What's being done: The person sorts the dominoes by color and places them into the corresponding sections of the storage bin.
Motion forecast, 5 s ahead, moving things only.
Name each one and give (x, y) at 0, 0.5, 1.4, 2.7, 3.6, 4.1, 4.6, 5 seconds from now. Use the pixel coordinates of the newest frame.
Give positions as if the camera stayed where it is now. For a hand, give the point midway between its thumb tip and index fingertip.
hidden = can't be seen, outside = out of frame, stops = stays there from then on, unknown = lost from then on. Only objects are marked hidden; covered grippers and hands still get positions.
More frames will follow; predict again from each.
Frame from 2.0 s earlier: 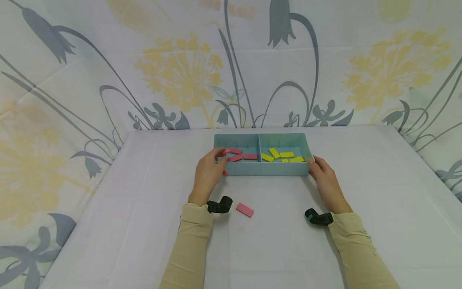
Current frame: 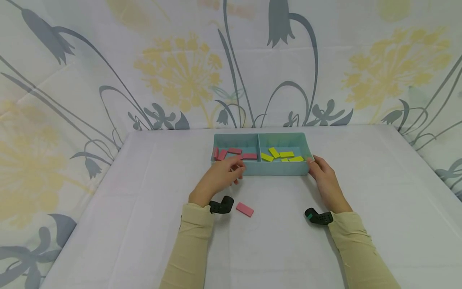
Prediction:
pink domino: (245, 210) (245, 210) (248, 212) (249, 215) (246, 207) (244, 209) (248, 206) (250, 197)
left hand: (247, 170) (244, 187) (252, 196) (254, 205) (249, 197) (250, 194) (251, 195) (249, 190)

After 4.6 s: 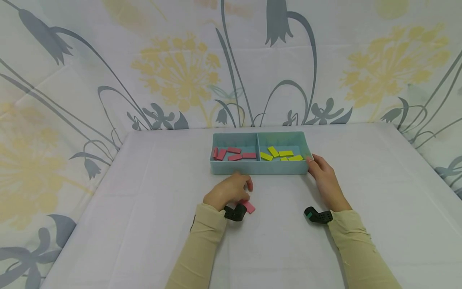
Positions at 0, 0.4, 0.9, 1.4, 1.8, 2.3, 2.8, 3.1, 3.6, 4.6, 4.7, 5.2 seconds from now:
pink domino: (248, 206) (249, 197) (251, 195) (252, 194) (251, 189) (252, 179) (251, 164) (247, 158) (240, 150) stops
left hand: (250, 194) (249, 189) (249, 195) (249, 194) (251, 187) (252, 179) (253, 163) (247, 159) (242, 152) (250, 148) stops

